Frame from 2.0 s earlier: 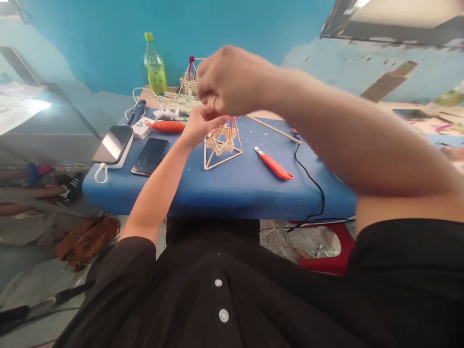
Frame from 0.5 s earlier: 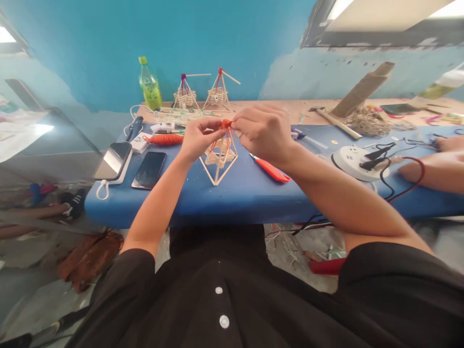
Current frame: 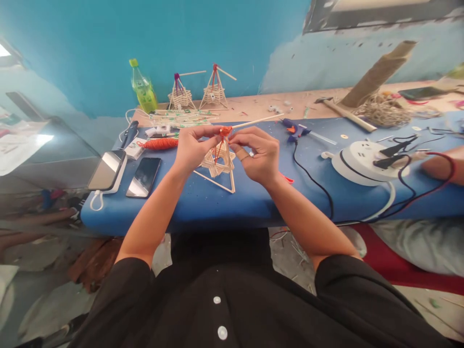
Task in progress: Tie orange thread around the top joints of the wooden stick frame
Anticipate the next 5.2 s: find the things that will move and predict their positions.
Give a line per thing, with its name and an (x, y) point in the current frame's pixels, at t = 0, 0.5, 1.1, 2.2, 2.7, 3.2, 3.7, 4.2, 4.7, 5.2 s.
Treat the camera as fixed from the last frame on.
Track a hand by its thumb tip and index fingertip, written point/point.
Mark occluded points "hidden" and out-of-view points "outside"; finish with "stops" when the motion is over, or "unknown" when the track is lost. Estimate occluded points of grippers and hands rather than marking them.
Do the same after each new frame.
wooden stick pyramid frame: (220, 161) (220, 159) (220, 149) (222, 137) (222, 137) (221, 138) (221, 138) (220, 135) (221, 137) (220, 139)
orange thread piece: (225, 131) (222, 134) (222, 140) stops
left hand: (232, 133)/(227, 129) (227, 139)/(223, 130) (224, 139)/(224, 130) (213, 141)/(230, 130) (225, 132)/(219, 130) (222, 137)/(219, 127) (222, 134)/(221, 127) (226, 126)/(227, 128) stops
right hand: (231, 144)/(228, 148) (232, 159)/(236, 157) (233, 138)/(237, 148) (222, 134)/(228, 129) (225, 133)/(224, 129) (223, 135)/(221, 134) (222, 133)/(226, 143) (223, 125)/(225, 139) (225, 125)/(226, 140) (227, 122)/(229, 140)

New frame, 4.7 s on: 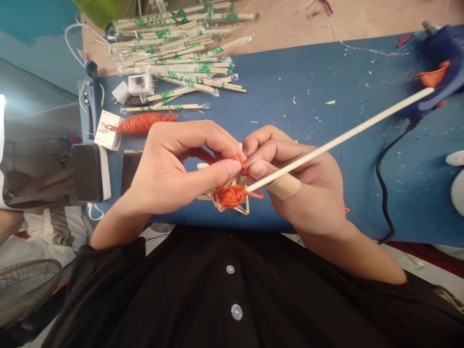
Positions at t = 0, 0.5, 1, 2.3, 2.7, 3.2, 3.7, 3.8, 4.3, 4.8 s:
wooden stick pyramid frame: (229, 191) (227, 202) (229, 202) (227, 202) (224, 208) (218, 231) (216, 229) (217, 230) (223, 212) (222, 196)
orange thread piece: (232, 194) (231, 193) (231, 193) (231, 195) (236, 196) (225, 206) (225, 197) (226, 200) (229, 204) (229, 204)
left hand: (247, 167)/(239, 170) (244, 184)/(238, 162) (247, 178)/(258, 180) (233, 181)/(235, 185) (188, 158)/(173, 156) (182, 139)/(183, 133) (171, 131)/(172, 123) (170, 138)/(174, 127) (210, 238)/(182, 155) (228, 219)/(212, 169)
right hand: (243, 167)/(242, 179) (249, 170)/(248, 179) (247, 167)/(246, 176) (242, 168)/(244, 178) (271, 188)/(264, 195) (288, 254)/(263, 205) (285, 251)/(269, 200) (288, 257)/(271, 203) (258, 208)/(260, 191) (238, 209)/(231, 183)

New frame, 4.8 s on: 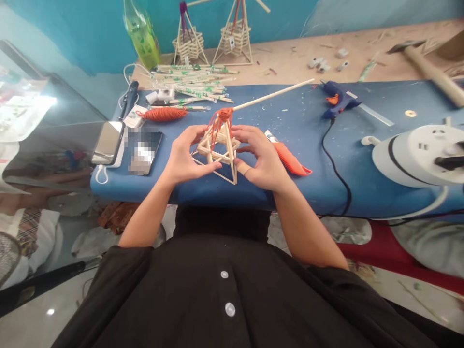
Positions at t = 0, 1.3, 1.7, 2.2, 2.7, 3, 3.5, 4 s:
left hand: (223, 170)/(213, 130) (225, 161)/(217, 134) (227, 165)/(212, 136) (224, 160)/(212, 136) (221, 160)/(212, 139) (221, 160)/(211, 140) (228, 164)/(212, 139) (225, 160)/(212, 139)
right hand: (230, 164)/(226, 137) (230, 157)/(230, 146) (229, 158)/(228, 144) (230, 159)/(227, 149) (205, 178)/(208, 153) (197, 189)/(209, 155) (207, 187)/(220, 156) (198, 194)/(209, 154)

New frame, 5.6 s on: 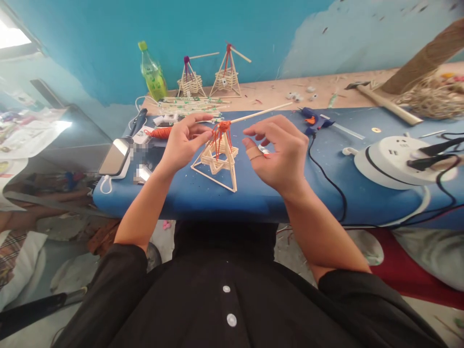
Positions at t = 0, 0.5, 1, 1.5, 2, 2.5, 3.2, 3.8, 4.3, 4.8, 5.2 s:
left hand: (212, 135)/(211, 118) (214, 127)/(209, 122) (221, 118)/(213, 115) (229, 117)/(220, 94) (233, 115)/(222, 79) (233, 114)/(221, 80) (228, 122)/(230, 106) (223, 118)/(226, 105) (208, 119)/(221, 109) (206, 129)/(219, 126) (215, 121)/(212, 131)
right hand: (248, 140)/(242, 138) (230, 137)/(238, 133) (229, 135)/(237, 129) (231, 126)/(229, 124) (223, 115)/(233, 109) (231, 121)/(225, 123) (234, 121)/(232, 128) (230, 120)/(231, 123) (244, 136)/(244, 137) (247, 143)/(246, 146) (245, 123)/(249, 130)

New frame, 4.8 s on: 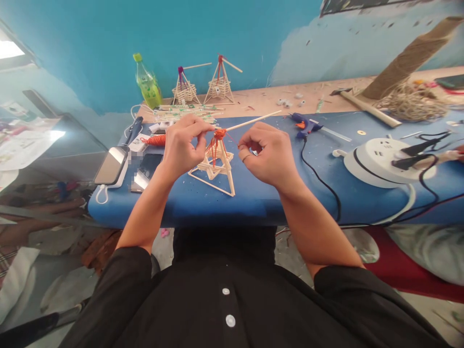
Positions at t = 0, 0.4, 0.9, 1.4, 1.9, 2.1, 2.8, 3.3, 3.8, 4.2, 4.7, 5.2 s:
orange thread piece: (220, 133) (219, 133) (222, 128) (223, 125) (225, 127) (227, 126) (226, 129) (226, 129) (219, 132) (219, 134) stops
left hand: (203, 136)/(215, 133) (211, 129)/(209, 138) (225, 126)/(223, 122) (227, 127)/(223, 87) (226, 129)/(221, 92) (226, 126)/(222, 98) (224, 134)/(219, 103) (226, 131)/(221, 98) (198, 136)/(209, 132) (199, 137)/(208, 136) (207, 146)/(209, 149) (220, 147)/(222, 148)
right hand: (243, 149)/(242, 152) (240, 130)/(245, 137) (225, 122)/(234, 123) (225, 127)/(226, 126) (234, 126)/(225, 129) (230, 129)/(228, 131) (224, 126)/(227, 131) (230, 128)/(226, 130) (237, 134)/(236, 138) (238, 140)/(236, 143) (232, 148)/(231, 152) (230, 148)/(224, 151)

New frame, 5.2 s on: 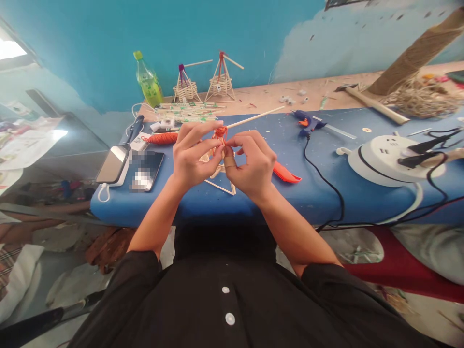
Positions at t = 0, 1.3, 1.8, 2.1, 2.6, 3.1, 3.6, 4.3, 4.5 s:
left hand: (220, 145)/(222, 146) (219, 137)/(213, 107) (220, 136)/(210, 109) (222, 137)/(206, 109) (222, 133)/(211, 110) (221, 133)/(213, 114) (221, 133)/(213, 111) (219, 135)/(215, 112) (217, 135)/(215, 111)
right hand: (230, 146)/(224, 149) (227, 134)/(229, 130) (234, 143)/(235, 131) (230, 136)/(225, 131) (227, 140)/(221, 140) (225, 138)/(221, 140) (221, 141)/(224, 140) (226, 134)/(230, 129) (227, 133)/(224, 136)

